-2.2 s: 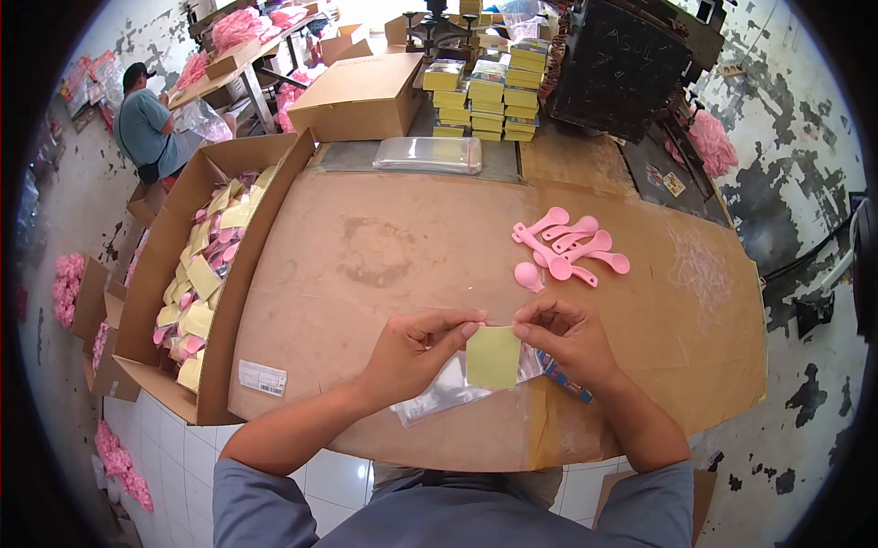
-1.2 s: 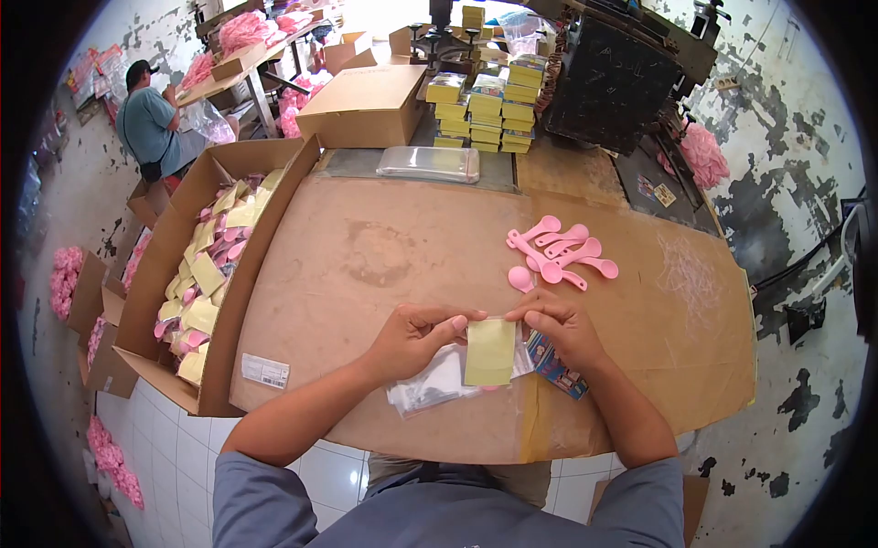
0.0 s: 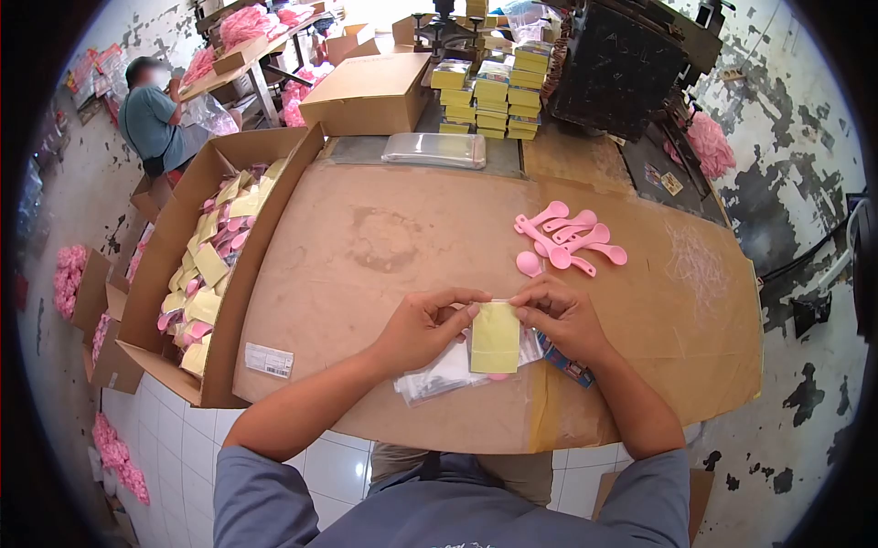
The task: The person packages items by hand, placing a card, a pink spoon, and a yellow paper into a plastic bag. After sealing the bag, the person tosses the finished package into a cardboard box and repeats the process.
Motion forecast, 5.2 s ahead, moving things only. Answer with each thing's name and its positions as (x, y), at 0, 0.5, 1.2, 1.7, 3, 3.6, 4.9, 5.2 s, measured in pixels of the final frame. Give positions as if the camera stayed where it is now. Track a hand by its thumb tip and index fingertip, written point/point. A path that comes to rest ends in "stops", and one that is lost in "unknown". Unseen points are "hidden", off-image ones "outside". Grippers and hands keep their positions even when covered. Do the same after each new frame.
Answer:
bagged card and spoon: (494, 338) (496, 324) (321, 167) hidden hidden hidden hidden hidden
clear plastic bag: hidden hidden (463, 354) (474, 356) (480, 347) (489, 337) (473, 344) (476, 350)
blue picture card with yellow back: (568, 364) (568, 364) (568, 364) (571, 349) (523, 337) (486, 329) (468, 345) (467, 348)
pink plastic spoon: (532, 269) (532, 269) (532, 269) (532, 269) (532, 269) (532, 269) (529, 316) (504, 351)
left hand: (475, 315)/(484, 301) (476, 325)/(483, 288) (305, 199)/(300, 178) (487, 329)/(485, 309) (499, 336)/(504, 299) (499, 336)/(505, 296) (495, 333)/(503, 308) (503, 347)/(512, 322)
right hand: (521, 314)/(513, 304) (516, 329)/(512, 280) (542, 300)/(537, 261) (577, 354)/(575, 320) (529, 335)/(524, 312) (525, 325)/(520, 309) (566, 309)/(558, 310) (536, 311)/(517, 279)

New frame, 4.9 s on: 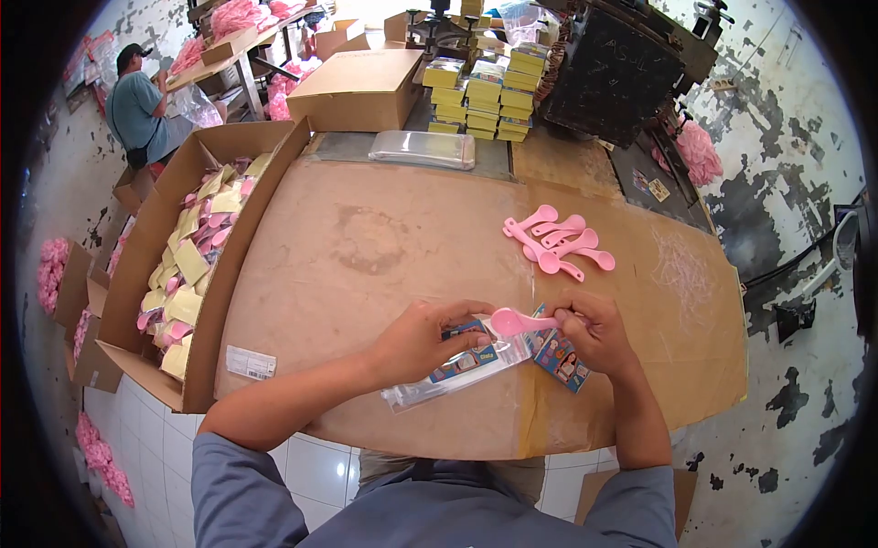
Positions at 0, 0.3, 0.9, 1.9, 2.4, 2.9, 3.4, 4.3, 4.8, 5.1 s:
clear plastic bag: (464, 351) (469, 358) (473, 347) (467, 370) (466, 366) (479, 352) (494, 339) (497, 346) (494, 343) (493, 324)
blue picture card with yellow back: (461, 352) (464, 355) hidden (466, 380) (465, 370) (479, 356) (494, 342) (498, 347) (495, 343) (494, 324)
pink plastic spoon: (523, 323) (500, 359) (483, 368) hidden hidden (482, 388) (488, 384) (497, 379) (495, 379) (498, 359)
left hand: (486, 339)/(493, 313) (495, 354)/(503, 328) (487, 341)/(503, 301) (482, 353)/(488, 297) (478, 343)/(491, 307) (481, 317)/(485, 310) (475, 312)/(482, 303) (461, 323)/(480, 309) (472, 317)/(478, 308) (470, 297)/(476, 274)
right hand: (558, 316)/(549, 316) (532, 318)/(511, 285) (529, 347)/(521, 332) (499, 318)/(497, 294) (711, 283)/(710, 272) (571, 327)/(565, 292) (519, 316)/(512, 307) (532, 323)/(517, 312) (521, 323)/(514, 300) (511, 335)/(502, 303)

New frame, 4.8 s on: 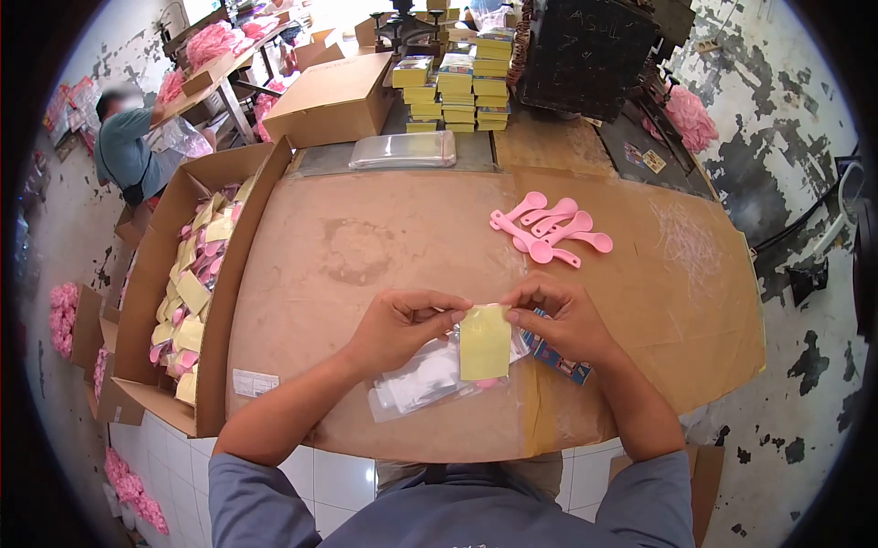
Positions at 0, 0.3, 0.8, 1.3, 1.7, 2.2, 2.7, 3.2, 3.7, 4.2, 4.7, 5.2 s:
clear plastic bag: (484, 344) (480, 325) (253, 164) hidden hidden hidden hidden hidden hidden hidden hidden hidden
blue picture card with yellow back: (484, 344) (480, 325) (247, 172) hidden hidden hidden hidden hidden hidden hidden hidden hidden
pink plastic spoon: (486, 382) (486, 362) (276, 142) hidden hidden hidden hidden hidden hidden hidden hidden hidden
clear plastic bag: (432, 377) (432, 377) (432, 377) (456, 364) (451, 355) (442, 351) (444, 352) (434, 349) (453, 353) (461, 345) (457, 314) (460, 321)
blue picture card with yellow back: (560, 359) (560, 359) (560, 359) (565, 346) (532, 317) (495, 339) (501, 354) (506, 321) (480, 350) (456, 345) (450, 315) (448, 325)
pink plastic spoon: (523, 234) (523, 234) (523, 234) (523, 234) (523, 234) (523, 234) (523, 234) (523, 234) (523, 234) (523, 234) (521, 235) (523, 259)
left hand: (459, 319)/(465, 309) (451, 300)/(457, 275) (264, 207)/(287, 177) (458, 342)/(460, 323) (459, 320)/(462, 312) (454, 309)/(453, 302) (453, 314)/(452, 310) (446, 301)/(450, 283) (467, 340)/(474, 305) (463, 333)/(469, 296) (461, 318)/(467, 294) (461, 321)/(471, 310)
right hand: (511, 320)/(502, 297) (502, 334)/(490, 301) (551, 276)/(546, 252) (573, 338)/(572, 316) (544, 306)/(541, 289) (510, 336)/(503, 326) (509, 358)/(498, 352) (515, 317)/(514, 300) (502, 340)/(495, 326) (500, 331)/(498, 317) (522, 252)/(516, 237) (522, 256)/(514, 233)

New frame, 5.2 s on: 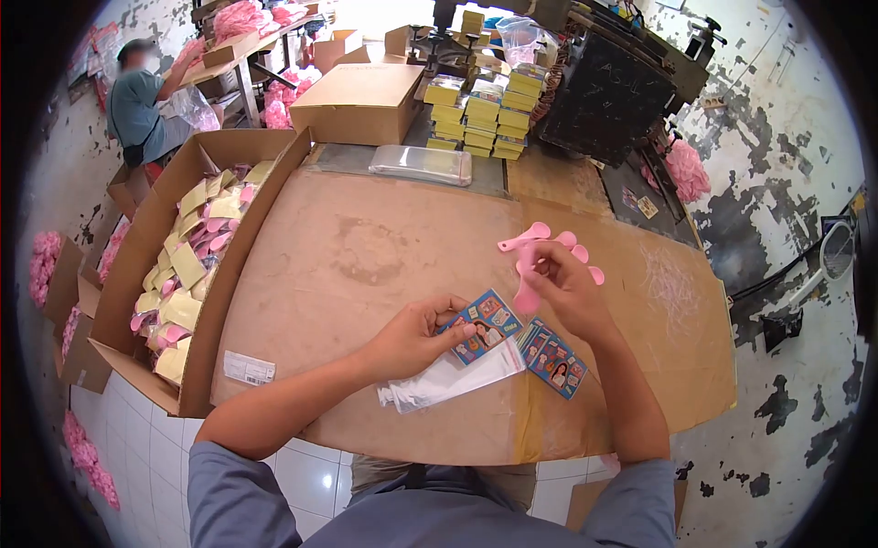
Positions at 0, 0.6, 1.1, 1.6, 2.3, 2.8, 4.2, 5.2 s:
clear plastic bag: (480, 326) (471, 349) (464, 354) (463, 366) (489, 359) (488, 362) (480, 352) (487, 345)
blue picture card with yellow back: (479, 326) (468, 349) (463, 352) (470, 353) (490, 367) (488, 370) (479, 355) (487, 349)
pink plastic spoon: (527, 281) (523, 297) (494, 325) (470, 377) (489, 333) hidden hidden (469, 378)
left hand: (473, 329)/(481, 320) (478, 339)/(484, 333) (480, 338)/(486, 327) (482, 343)/(494, 335) (474, 338)/(491, 320) (474, 333)/(484, 307) (463, 308)/(469, 288) (469, 314)/(477, 291)
right hand: (531, 277)/(526, 255) (533, 292)/(548, 249) (508, 322)/(517, 283) (513, 353)/(510, 345) (504, 320)/(504, 307) (499, 299)/(498, 284) (594, 292)/(598, 273) (506, 331)/(499, 317)

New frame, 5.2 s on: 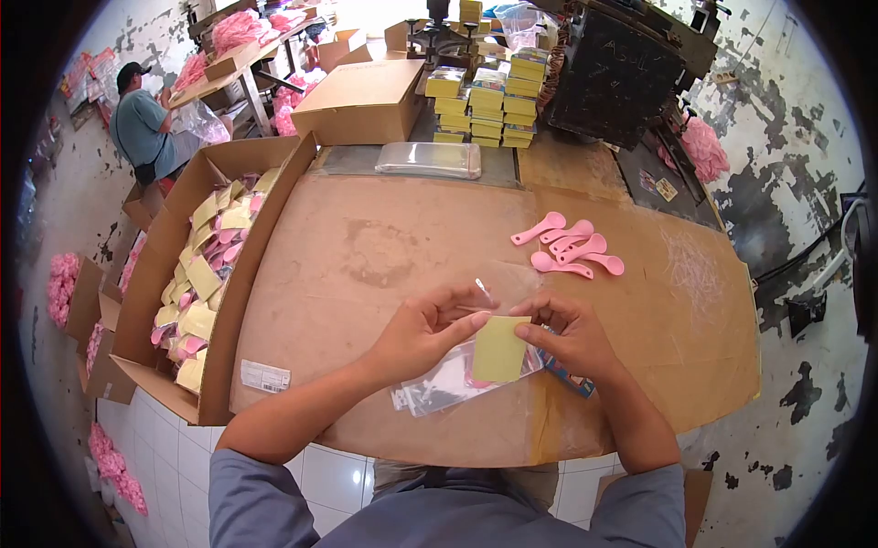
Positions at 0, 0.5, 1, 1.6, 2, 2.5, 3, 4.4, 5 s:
clear plastic bag: (499, 345) (500, 347) (501, 349) (502, 342) (502, 311) (207, 238) hidden hidden hidden
blue picture card with yellow back: (499, 349) (500, 347) (501, 349) (502, 340) (502, 311) (207, 238) hidden hidden hidden
clear plastic bag: (446, 384) (446, 384) (446, 384) (446, 384) (446, 384) (446, 384) (475, 367) (486, 359) (472, 351)
blue picture card with yellow back: (569, 375) (569, 375) (569, 375) (569, 375) (569, 375) (569, 375) (578, 321) (491, 356) (472, 354)
left hand: (478, 315)/(486, 290) (475, 320)/(486, 306) (473, 323)/(486, 311) (475, 319)/(485, 305) (479, 330)/(488, 309) (453, 291)/(450, 272) (465, 332)/(466, 318) (482, 344)/(491, 302) (484, 341)/(492, 307)
right hand: (518, 331)/(510, 317) (528, 317)/(520, 309) (532, 320)/(522, 313) (526, 319)/(521, 289) (526, 325)/(523, 281) (586, 342)/(587, 319) (582, 315)/(585, 300) (522, 345)/(518, 334) (590, 268)/(586, 246)

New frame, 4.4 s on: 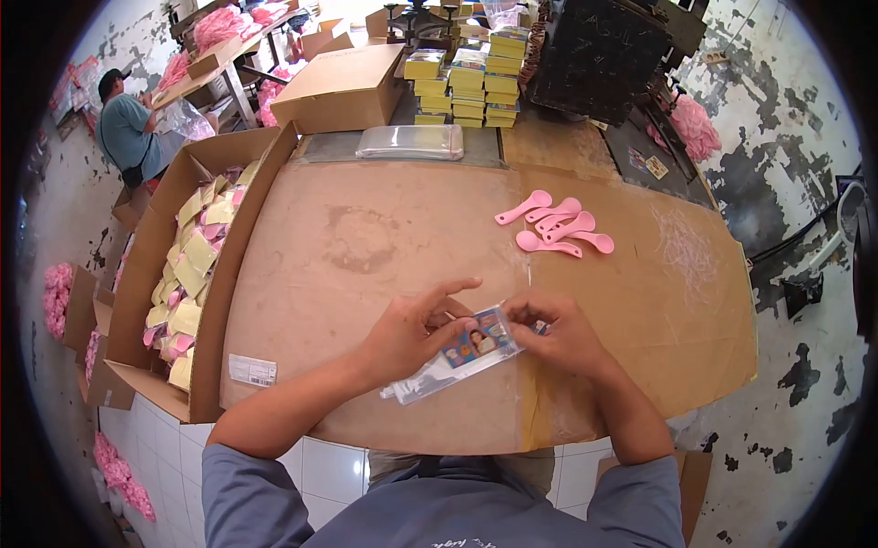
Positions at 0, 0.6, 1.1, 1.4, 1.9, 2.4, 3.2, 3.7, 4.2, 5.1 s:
clear plastic bag: (468, 342) (450, 336) (452, 350) (453, 350) (458, 345) (461, 354) (438, 388) (433, 365) (428, 385) (437, 354)
blue picture card with yellow back: (471, 340) (450, 338) (451, 349) (453, 349) (453, 348) (457, 357) (442, 395) (441, 371) (438, 388) (446, 351)
pink plastic spoon: (572, 226) (572, 226) (561, 244) (564, 249) (543, 286) (518, 306) (452, 376) (460, 339) hidden hidden
left hand: (465, 327)/(474, 284) (467, 324)/(475, 289) (473, 333)/(487, 300) (471, 327)/(485, 302) (475, 338)/(484, 300) (477, 341)/(487, 313) (475, 343)/(497, 317) (468, 346)/(495, 312) (466, 335)/(476, 277) (458, 303)/(467, 268)
right hand: (507, 328)/(504, 316) (578, 246)/(572, 224) (572, 257)/(568, 235) (571, 258)/(568, 235) (554, 270)/(567, 233) (530, 291)/(545, 253) (508, 338)/(493, 320) (509, 317)/(512, 304) (491, 301)/(488, 282) (711, 261)/(714, 235)

